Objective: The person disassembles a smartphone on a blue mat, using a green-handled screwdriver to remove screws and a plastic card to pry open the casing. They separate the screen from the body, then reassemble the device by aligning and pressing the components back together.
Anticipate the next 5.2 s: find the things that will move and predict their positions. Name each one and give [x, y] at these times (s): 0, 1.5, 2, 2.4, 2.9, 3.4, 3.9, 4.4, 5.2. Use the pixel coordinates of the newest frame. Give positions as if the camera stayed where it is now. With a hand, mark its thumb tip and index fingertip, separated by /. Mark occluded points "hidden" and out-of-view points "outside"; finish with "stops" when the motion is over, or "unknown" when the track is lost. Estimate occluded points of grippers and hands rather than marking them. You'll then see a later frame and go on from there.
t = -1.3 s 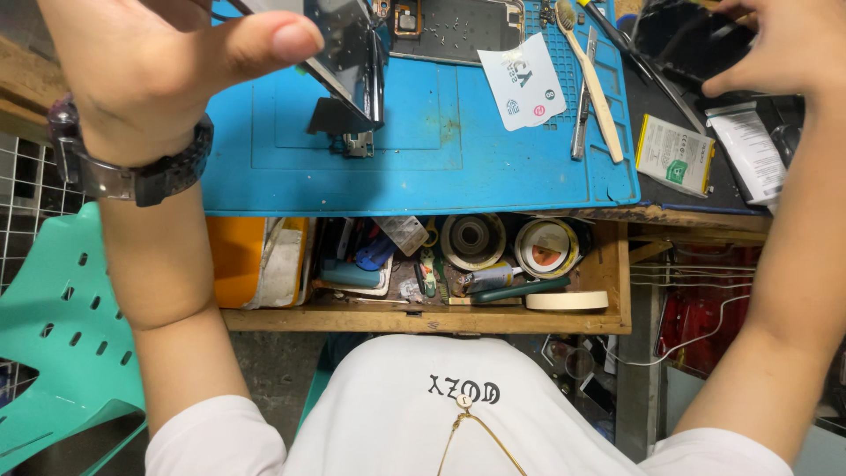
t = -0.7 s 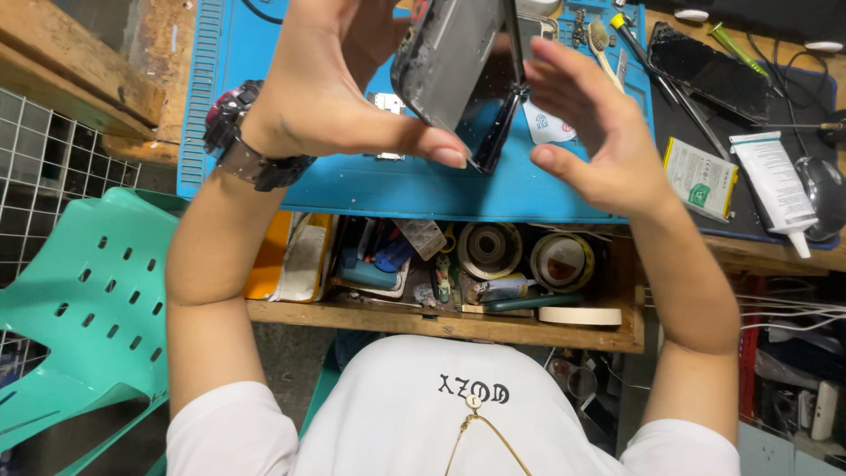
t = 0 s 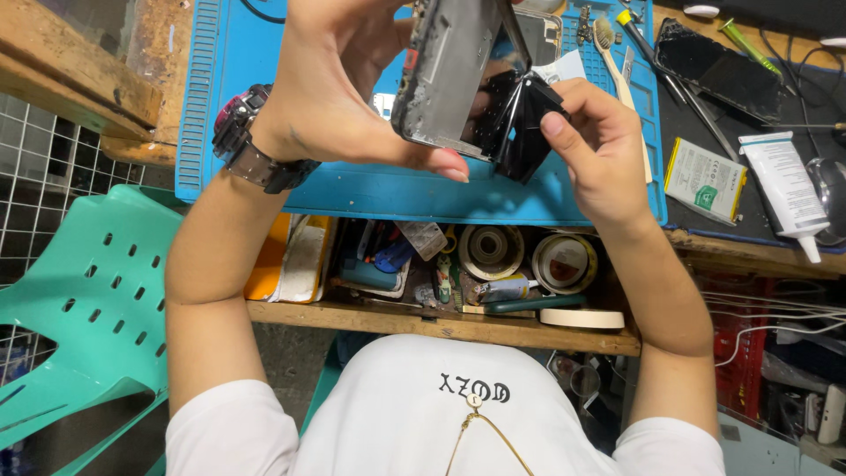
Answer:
silver and black phone midframe: [456, 73] [477, 68] [473, 32] [487, 57] [493, 73] [504, 74] [483, 39] [493, 81] [469, 184]
black film sheet with cutouts: [524, 122] [565, 135] [638, 116] [768, 49] [796, 77] [644, 131] [283, 34] outside outside
left hand: [443, 166]/[441, 7] [488, 169]/outside [493, 125]/outside [513, 137]/outside [508, 147]/outside [523, 155]/outside [509, 128]/outside [516, 176]/outside [415, 267]/[463, 58]
right hand: [552, 120]/[553, 128] [598, 103]/[594, 111] [689, 78]/[664, 86] [810, 46]/[808, 39] [805, 79]/[840, 71] [795, 71]/outside [563, 145]/[574, 43] [515, 150]/outside [533, 161]/[436, 101]

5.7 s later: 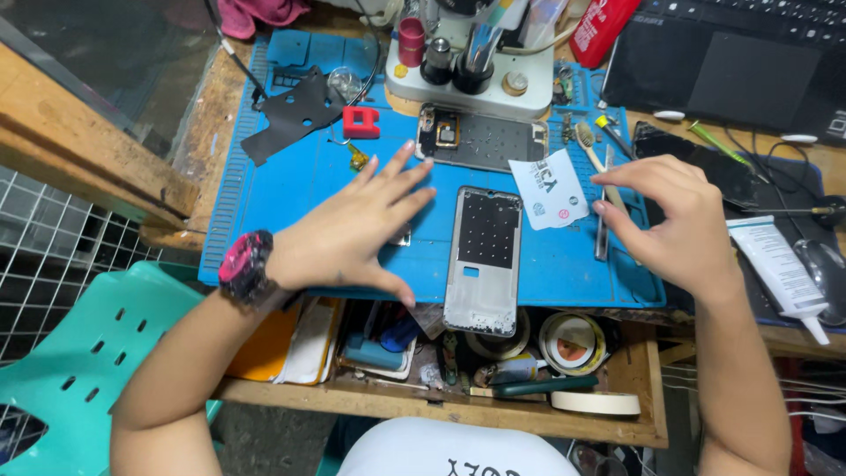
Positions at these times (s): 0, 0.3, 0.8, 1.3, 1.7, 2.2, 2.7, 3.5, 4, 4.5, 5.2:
silver and black phone midframe: [484, 262] [484, 262] [489, 256] [555, 223] [549, 240] [551, 255] [551, 253] [493, 252] [492, 253] [498, 265] [498, 262]
cream wooden toothbrush: [609, 189] [609, 189] [609, 189] [609, 189] [609, 189] [609, 189] [609, 189] [609, 189] [612, 198] [660, 181] [661, 161]
left hand: [410, 306]/[430, 188] [400, 259]/[402, 188] [367, 237]/[365, 178] [428, 257]/[426, 247] [433, 245]/[418, 243] [415, 245]/[411, 237] [386, 249]/[383, 238] [418, 276]/[451, 205] [446, 266]/[502, 160] [450, 264]/[516, 165] [488, 363]/[521, 333]
right hand: [596, 210]/[600, 181] [523, 333]/[523, 287] [517, 325]/[510, 315] [613, 265]/[616, 273] [612, 269]/[617, 274] [617, 284]/[625, 283] [620, 285]/[627, 285] [558, 309]/[555, 297] [604, 230]/[622, 202] [662, 213]/[673, 187] [620, 191]/[632, 189]

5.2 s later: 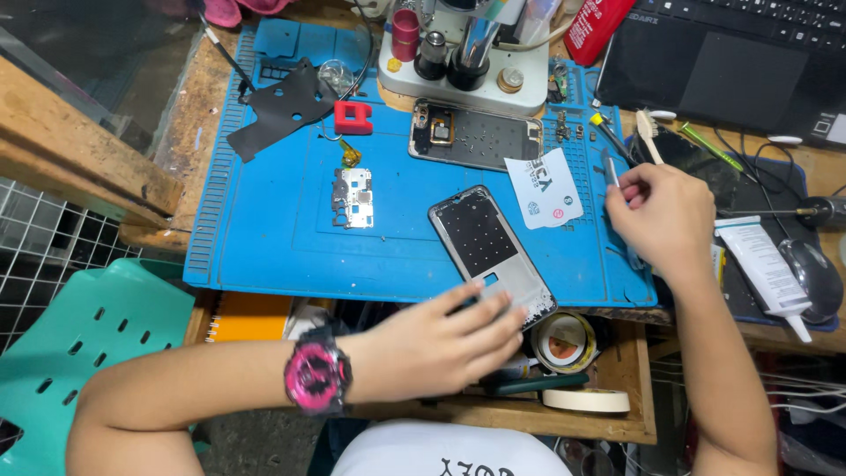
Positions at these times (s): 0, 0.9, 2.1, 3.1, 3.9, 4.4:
silver and black phone midframe: [492, 259] [507, 262] [506, 257] stops
cream wooden toothbrush: [656, 159] [654, 186] stops
flat metal scraper tool: [617, 198] [500, 207] [487, 236] [499, 242] stops
left hand: [481, 361]/[514, 331] [509, 351]/[545, 318] [463, 306]/[435, 210] [457, 294]/[437, 219] stops
right hand: [613, 187]/[624, 186] [495, 217]/[508, 211] [504, 254]/[478, 239] [459, 264]/[457, 253] [457, 266]/[456, 255] [464, 276]/[454, 264]

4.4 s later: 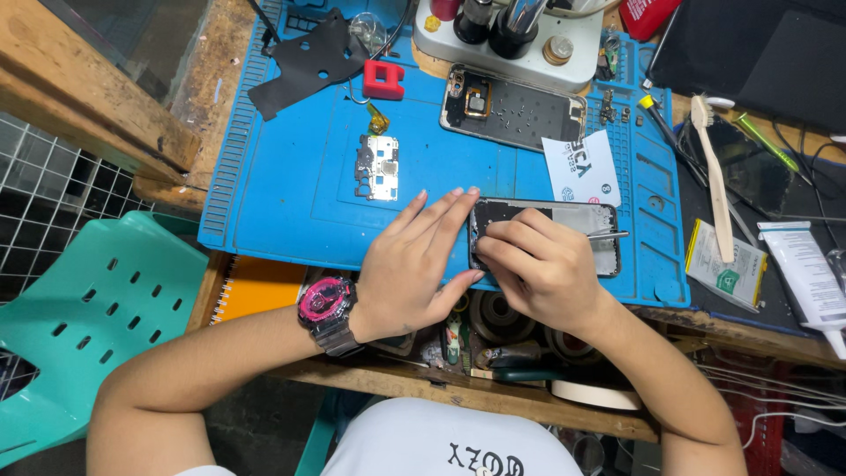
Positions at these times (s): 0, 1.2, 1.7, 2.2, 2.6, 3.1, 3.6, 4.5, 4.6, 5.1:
right hand: [490, 257]/[483, 244] [494, 263]/[487, 253] [491, 261]/[487, 249] [486, 268]/[483, 257] [492, 272]/[483, 260] [491, 267]/[486, 257] [503, 278]/[481, 265] [492, 270]/[481, 257] [491, 273]/[480, 260] [495, 268]/[486, 257]

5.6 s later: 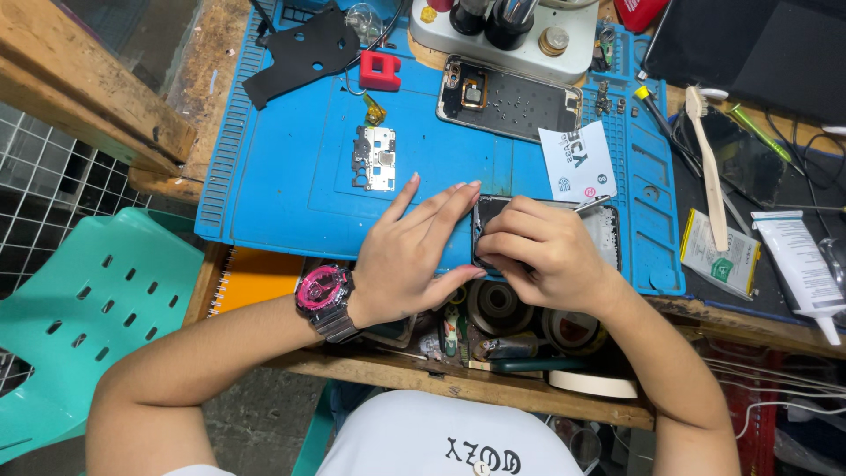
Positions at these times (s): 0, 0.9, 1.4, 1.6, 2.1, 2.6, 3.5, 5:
silver and black phone midframe: [546, 235] [548, 237] [548, 239] [547, 242] [547, 241] [548, 242] [534, 241] [533, 260]
flat metal scraper tool: [556, 219] [557, 220] [554, 210] [554, 209] [569, 203] [616, 212] hidden [576, 223]
left hand: [481, 275]/[472, 184] [475, 273]/[472, 187] [473, 270]/[473, 189] [474, 272]/[476, 191] [472, 268]/[489, 230] [473, 267]/[489, 229] [490, 310]/[524, 282] [490, 309]/[504, 292]
right hand: [491, 259]/[486, 249] [501, 270]/[481, 258] [506, 270]/[488, 258] [513, 271]/[489, 260] [529, 272]/[502, 264] [552, 259]/[539, 243] [562, 209]/[577, 214] [508, 193]/[506, 183]

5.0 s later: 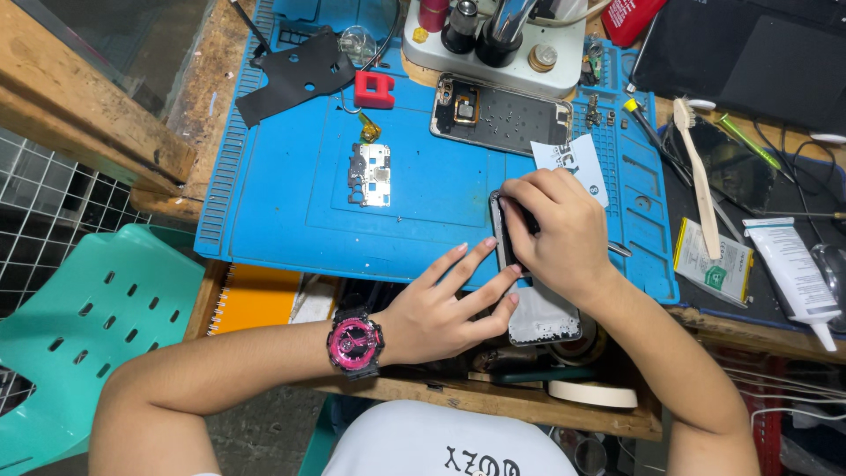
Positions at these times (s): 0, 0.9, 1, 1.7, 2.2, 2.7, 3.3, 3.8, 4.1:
flat metal scraper tool: [575, 230] [584, 221] [586, 218] [584, 217] [583, 219] [586, 215] [586, 215] [587, 222] [583, 233]
left hand: [493, 317]/[506, 300] [505, 351]/[493, 312] [505, 351]/[495, 310] [500, 351]/[493, 313] [500, 348]/[496, 307] [500, 343]/[514, 316] stops
right hand: [507, 202]/[505, 192] [512, 203]/[504, 193] [510, 202]/[504, 192] [518, 217]/[503, 201] [513, 223]/[501, 206] [518, 211]/[508, 198] [514, 210]/[506, 195] [513, 221]/[501, 204] [514, 237]/[503, 225]

